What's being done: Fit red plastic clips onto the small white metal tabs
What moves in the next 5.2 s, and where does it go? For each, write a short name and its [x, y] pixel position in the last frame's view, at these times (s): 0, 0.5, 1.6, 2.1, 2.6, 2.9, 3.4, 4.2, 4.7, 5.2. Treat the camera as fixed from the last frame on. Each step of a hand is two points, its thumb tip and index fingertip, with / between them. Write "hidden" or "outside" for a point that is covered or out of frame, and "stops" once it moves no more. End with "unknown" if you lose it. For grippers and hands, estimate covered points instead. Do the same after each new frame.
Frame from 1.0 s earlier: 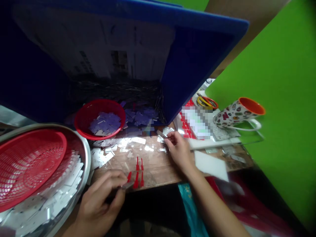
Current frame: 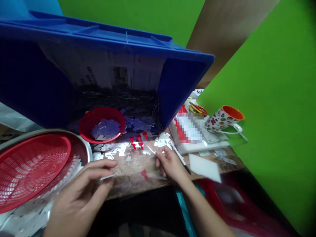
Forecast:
small notched metal tab: [129, 169] [130, 163] [134, 164] [134, 164] [133, 161] [133, 161] [132, 160] [129, 161] [128, 155] [126, 153]
clear plastic sheet with red clips: [138, 165] [143, 172] [144, 177] [143, 177] [143, 172] stops
smartphone: [191, 128] [191, 128] [191, 128] [191, 128] [191, 128] [191, 128] [184, 121] [181, 117] stops
right hand: [157, 150]/[159, 155] [157, 159]/[157, 154] [139, 162]/[132, 158] [139, 164]/[135, 157] [198, 139]/[194, 131] [202, 146]/[199, 133] [180, 126]/[188, 115] [169, 128]/[166, 127] [143, 151]/[141, 151] [142, 150]/[139, 148]

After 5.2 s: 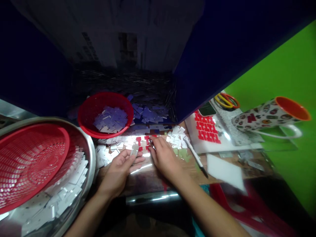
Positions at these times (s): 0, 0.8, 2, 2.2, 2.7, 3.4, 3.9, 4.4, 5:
small notched metal tab: [134, 151] [134, 151] [140, 158] stops
red T-shaped clip: [148, 149] [150, 152] [142, 161] [142, 161] [142, 161] [142, 161] [142, 159] stops
left hand: [138, 153]/[137, 155] [137, 152]/[136, 155] [146, 165]/[148, 161] [146, 165]/[148, 162] [146, 164]/[147, 162] [146, 164]/[147, 161] [145, 161]/[145, 164] [146, 162]/[145, 168] [146, 163]/[145, 168]
right hand: [152, 147]/[149, 143] [152, 149]/[149, 151] [147, 159]/[146, 159] [147, 159]/[146, 159] [148, 160]/[146, 160] [148, 160]/[146, 160] [147, 161]/[145, 161] [149, 155]/[147, 156] [149, 154]/[147, 155]

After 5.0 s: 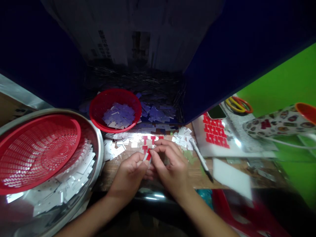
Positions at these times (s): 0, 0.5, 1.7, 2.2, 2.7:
small notched metal tab: [148, 156] [147, 156] [147, 167] [113, 157] [71, 146]
red T-shaped clip: [149, 155] [149, 156] [147, 169] hidden hidden
left hand: [153, 159]/[151, 165] [151, 160]/[152, 166] [152, 168]/[152, 179] unknown
right hand: [156, 151]/[154, 152] [155, 152]/[153, 153] [146, 161]/[150, 167] [182, 145]/[180, 140] [179, 150]/[175, 151]

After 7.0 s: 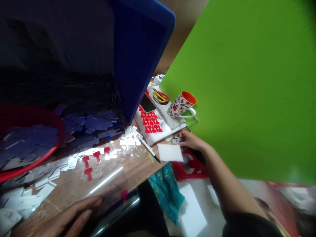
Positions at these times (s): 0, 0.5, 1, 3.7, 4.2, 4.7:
bunch of metal tabs: [179, 139] [179, 141] [166, 144] [86, 190] stops
small notched metal tab: hidden hidden hidden [68, 207] [64, 195] [62, 179]
red T-shaped clip: [107, 151] [107, 151] [107, 151] [107, 151] [107, 151] [98, 155]
right hand: [179, 144]/[180, 138] [178, 145]/[178, 142] [164, 147]/[163, 145] unknown

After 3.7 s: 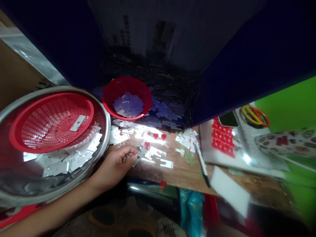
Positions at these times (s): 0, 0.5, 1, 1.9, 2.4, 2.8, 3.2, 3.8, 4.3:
small notched metal tab: [139, 157] [140, 147] [140, 137] [138, 139] [136, 137] [139, 136] [139, 135] [144, 145] [146, 146]
red T-shaped clip: [163, 137] [163, 137] [156, 135] [155, 136] [156, 138] [161, 130] [167, 127] [146, 143] [147, 143]
left hand: [139, 155]/[139, 159] [141, 150]/[148, 151] [142, 137]/[148, 136] [141, 138]/[146, 135] [138, 136]/[143, 132] [144, 137]/[146, 134] [143, 135]/[145, 132] [151, 150]/[157, 142] [152, 149]/[160, 140]

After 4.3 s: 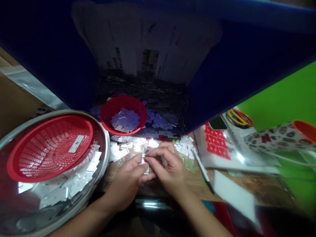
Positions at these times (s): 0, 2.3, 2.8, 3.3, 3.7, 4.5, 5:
small notched metal tab: hidden hidden hidden [172, 170] [154, 188] [132, 170] [139, 154]
right hand: [150, 156]/[150, 157] [176, 163]/[172, 159] [197, 172]/[194, 170] [177, 175]/[182, 178] [167, 183]/[163, 172] [170, 159]/[165, 159] [155, 148]/[153, 148]

